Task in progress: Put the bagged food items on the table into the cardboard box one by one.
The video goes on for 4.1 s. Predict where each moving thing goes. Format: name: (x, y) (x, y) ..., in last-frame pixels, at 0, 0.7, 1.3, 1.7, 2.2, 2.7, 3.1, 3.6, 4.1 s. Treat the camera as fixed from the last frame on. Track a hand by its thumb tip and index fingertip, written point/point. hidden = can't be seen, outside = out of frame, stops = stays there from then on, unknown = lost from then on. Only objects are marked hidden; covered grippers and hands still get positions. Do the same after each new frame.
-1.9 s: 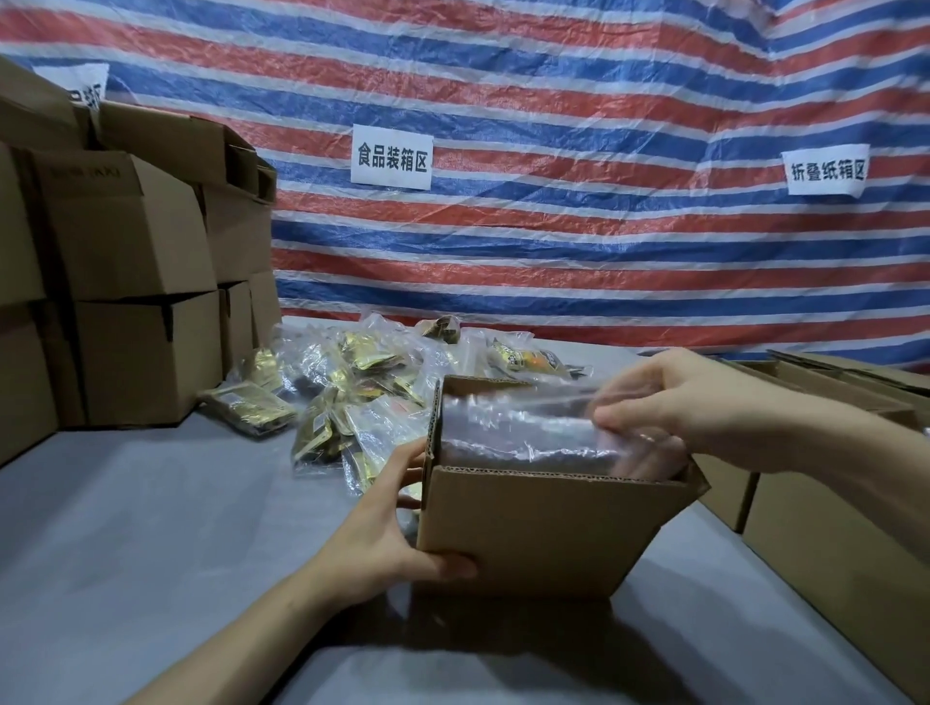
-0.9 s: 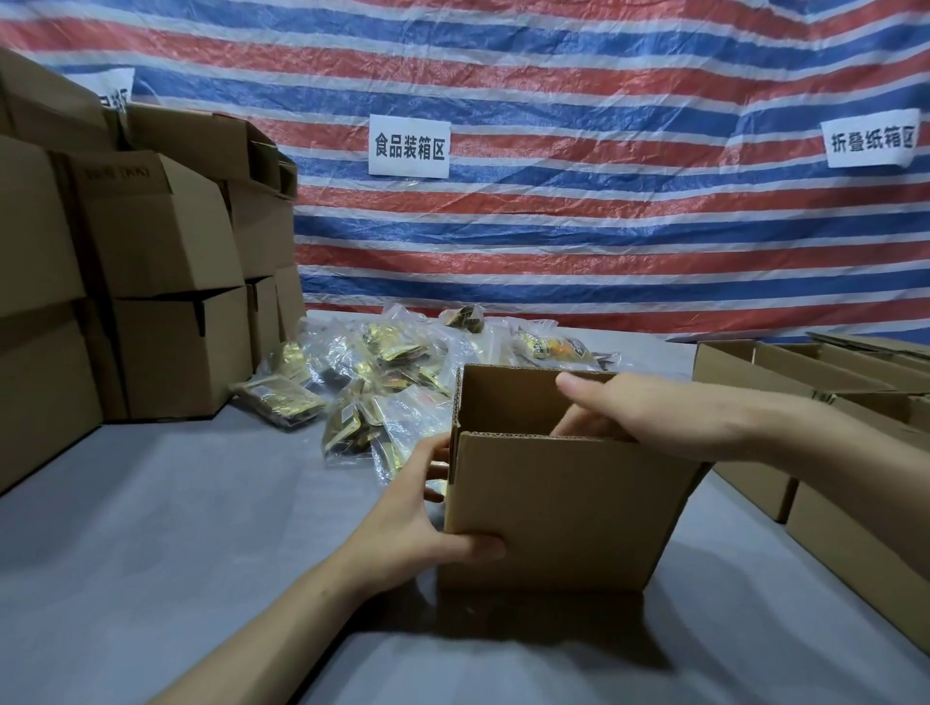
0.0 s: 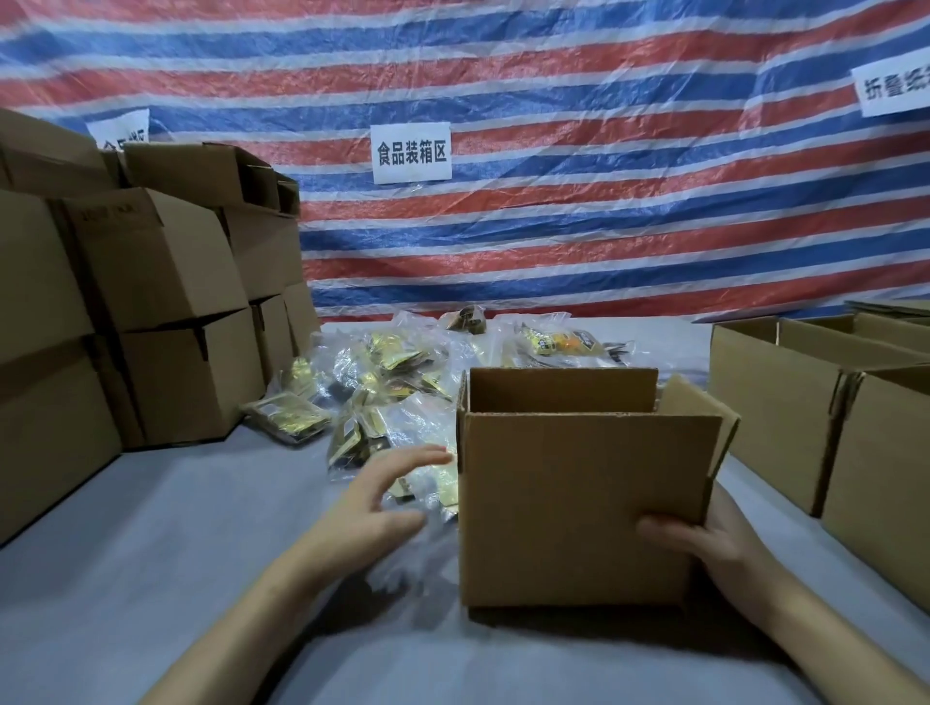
open cardboard box: (584, 494) (587, 498) (579, 514) (578, 523) (570, 525) (572, 523) (570, 525) (575, 527) (557, 528)
clear zip bag of gold food packets: (421, 443) (415, 406) (471, 255) (578, 287) (514, 342) (558, 350) (586, 378) (575, 395) (620, 406)
left hand: (422, 524)/(453, 454) (385, 345)/(401, 347) (408, 66)/(435, 70) (510, 100)/(536, 94) (446, 204)/(468, 200) (493, 252)/(514, 248) (588, 417)/(570, 407) (571, 429)/(568, 456) (600, 391)/(556, 456)
right hand: (641, 538)/(623, 461) (655, 535)/(642, 453) (657, 541)/(626, 460) (655, 539)/(623, 457) (649, 539)/(621, 465) (652, 545)/(621, 463) (651, 545)/(623, 465) (650, 544)/(620, 462) (630, 569)/(622, 457)

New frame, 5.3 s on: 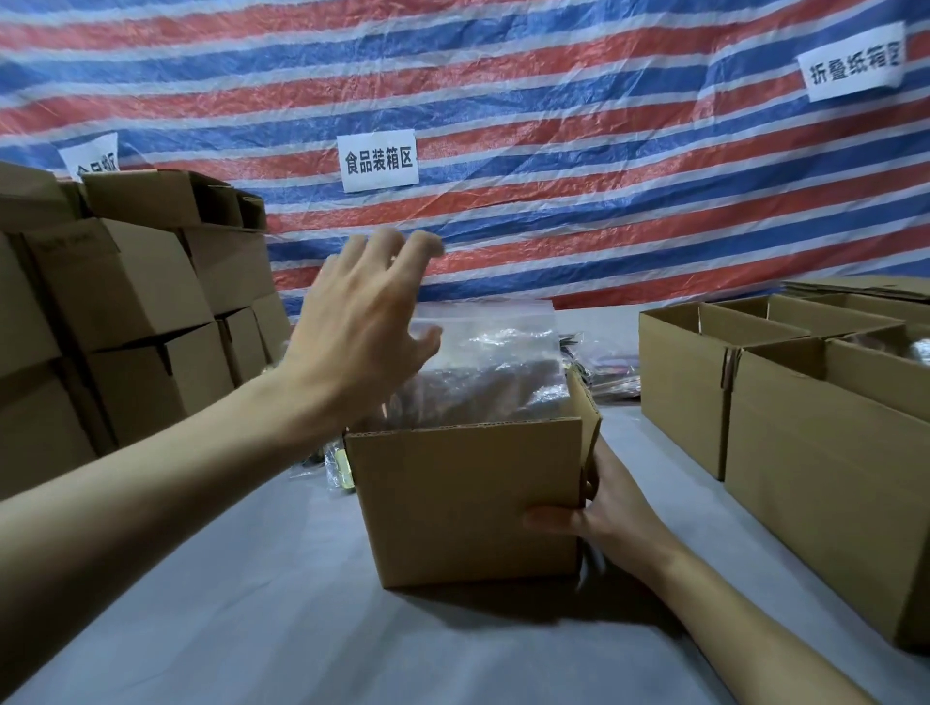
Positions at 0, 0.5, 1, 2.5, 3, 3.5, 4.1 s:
open cardboard box: (469, 491) (471, 492) (469, 497) (468, 487) (462, 496) (518, 480) (681, 385)
clear zip bag of gold food packets: (480, 371) (520, 397) (511, 415) hidden hidden hidden hidden
left hand: (444, 332)/(442, 266) (522, 399)/(497, 416) (524, 413)/(492, 442) unknown
right hand: (523, 526)/(537, 430) (525, 528)/(538, 436) (523, 532)/(537, 432) (526, 521)/(537, 427) (521, 530)/(535, 427) (559, 524)/(607, 431) (726, 485)/(819, 347)

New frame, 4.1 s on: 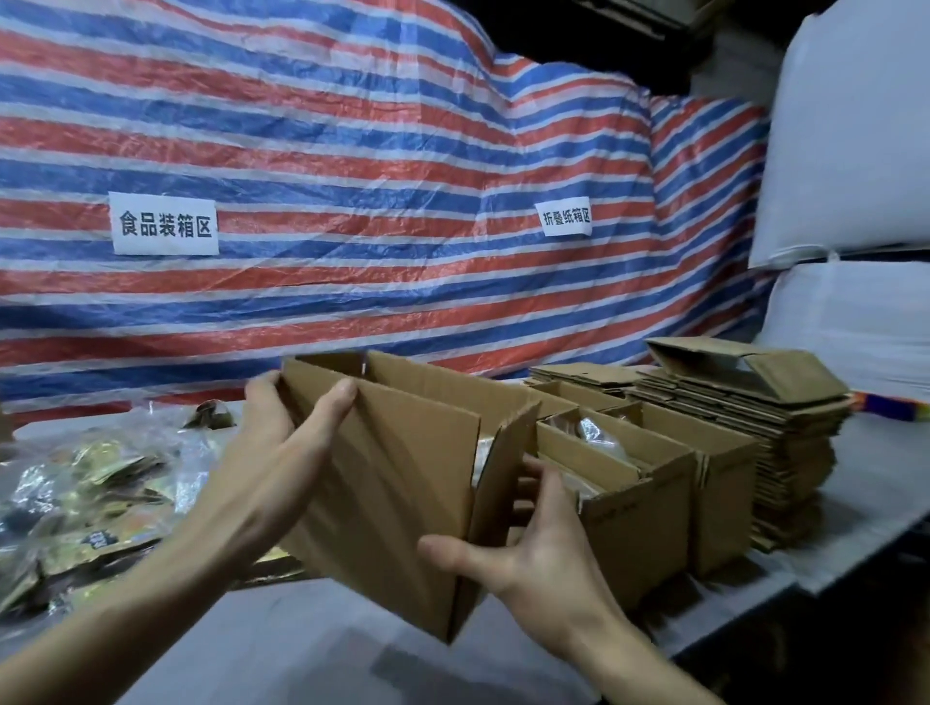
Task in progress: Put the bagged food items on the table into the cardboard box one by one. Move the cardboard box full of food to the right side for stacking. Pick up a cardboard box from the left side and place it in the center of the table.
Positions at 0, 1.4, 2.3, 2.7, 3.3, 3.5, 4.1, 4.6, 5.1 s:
open cardboard box: (407, 487) (690, 374) (689, 373) (672, 371) hidden hidden hidden hidden hidden
left hand: (341, 363)/(309, 360) (657, 356)/(637, 360) (653, 353)/(629, 354) (593, 354)/(584, 353) (9, 501)/(9, 483) outside unknown
right hand: (424, 561)/(500, 444) (688, 384)/(768, 353) (682, 369)/(775, 328) (648, 340)/(695, 291) (167, 481)/(181, 490) (45, 510)/(57, 519) outside outside (84, 595)/(159, 454)

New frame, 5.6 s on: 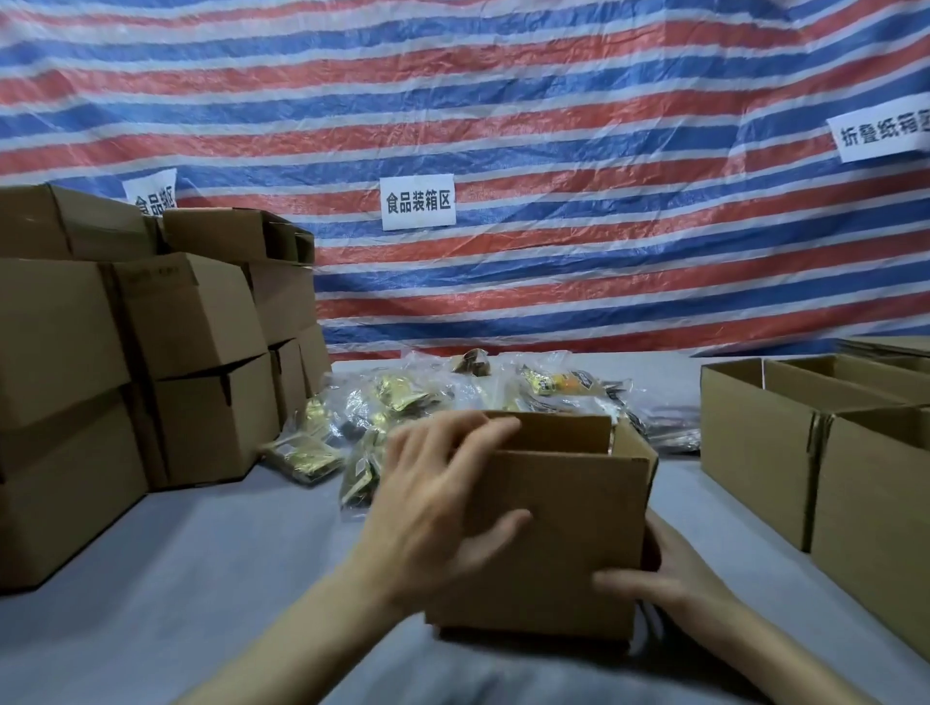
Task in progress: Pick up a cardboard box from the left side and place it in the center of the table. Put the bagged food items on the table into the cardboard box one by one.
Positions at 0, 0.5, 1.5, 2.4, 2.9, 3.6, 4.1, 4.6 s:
open cardboard box: (538, 531) (515, 509) (462, 507) (413, 571) (424, 571) (420, 572) (447, 566) (439, 567)
clear zip bag of gold food packets: (540, 496) (540, 496) (621, 514) (643, 329) (533, 371) (495, 428) (497, 425) (570, 458)
left hand: (523, 513)/(501, 416) (433, 544)/(415, 490) (449, 557)/(428, 489) (465, 602)/(441, 484) (466, 600)/(440, 484) (463, 593)/(441, 482) (465, 603)/(447, 495) (465, 607)/(442, 484)
right hand: (594, 600)/(584, 506) (635, 451)/(597, 470) (647, 450)/(642, 453) (713, 170)/(682, 183) (594, 226)/(565, 241) (553, 379)/(549, 414) (557, 388)/(541, 399) (587, 456)/(588, 462)

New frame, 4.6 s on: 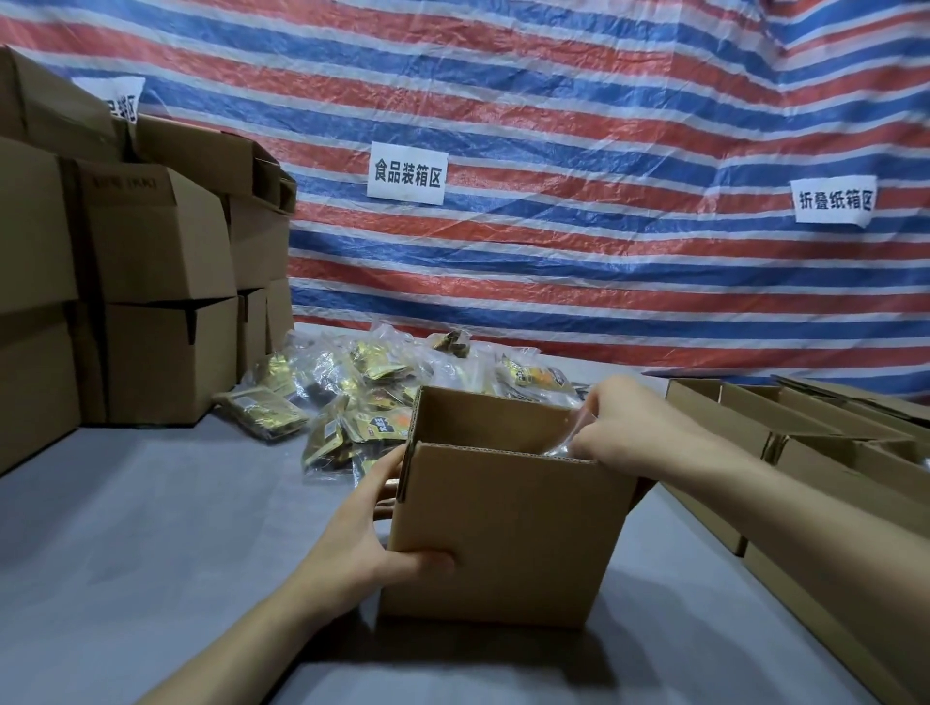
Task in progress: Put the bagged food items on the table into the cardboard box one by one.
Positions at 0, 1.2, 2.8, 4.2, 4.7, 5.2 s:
open cardboard box: (506, 516) (503, 520) hidden hidden hidden (468, 495)
right hand: (576, 444)/(577, 449) (469, 436)/(477, 492) unknown

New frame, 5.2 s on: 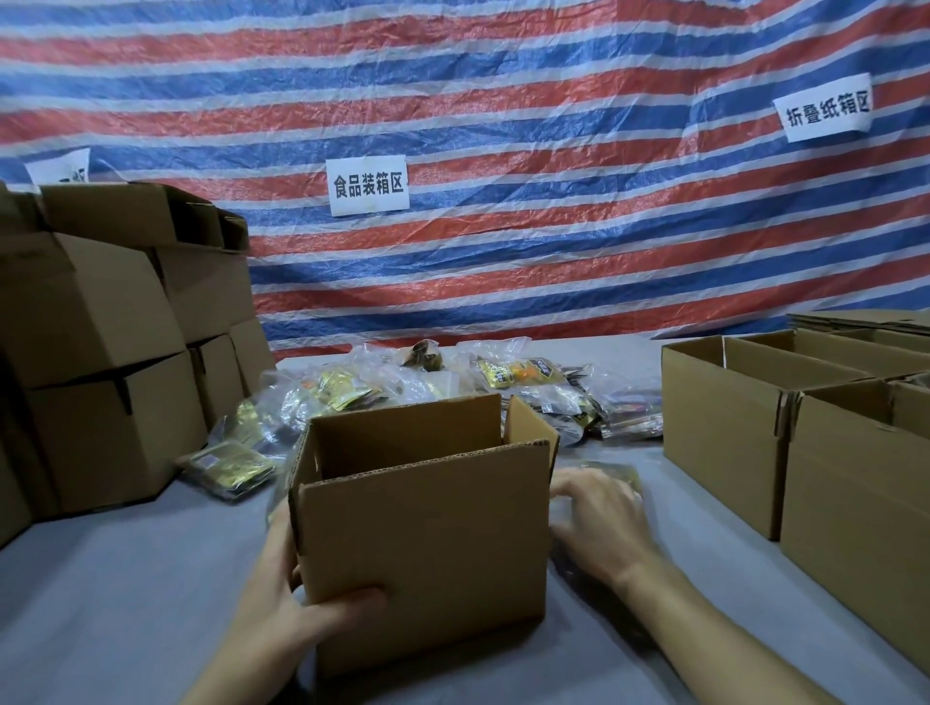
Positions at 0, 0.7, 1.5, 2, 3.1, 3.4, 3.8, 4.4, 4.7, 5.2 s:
open cardboard box: (424, 535) (442, 542) (451, 561) (457, 563) (461, 557) (467, 560) (462, 559) (469, 561) (462, 565) (458, 560)
clear zip bag of gold food packets: (599, 480) (595, 459) (592, 271) (467, 312) (431, 405) (450, 415) (432, 452) hidden hidden hidden
left hand: (381, 627)/(345, 492) (381, 614)/(359, 497) (381, 628)/(360, 501) (381, 624)/(367, 490) (386, 616)/(372, 496) (386, 630)/(371, 499) (390, 625)/(374, 501) (387, 632)/(371, 496) (388, 634)/(367, 494) (386, 631)/(371, 511)
right hand: (538, 499)/(531, 488) (600, 372)/(585, 377) (637, 119)/(607, 126) (498, 155)/(469, 162) (482, 359)/(487, 371) (491, 400)/(493, 419) (495, 446)/(484, 428) (391, 422)/(429, 491) (384, 449)/(412, 502) (563, 390)/(547, 417)

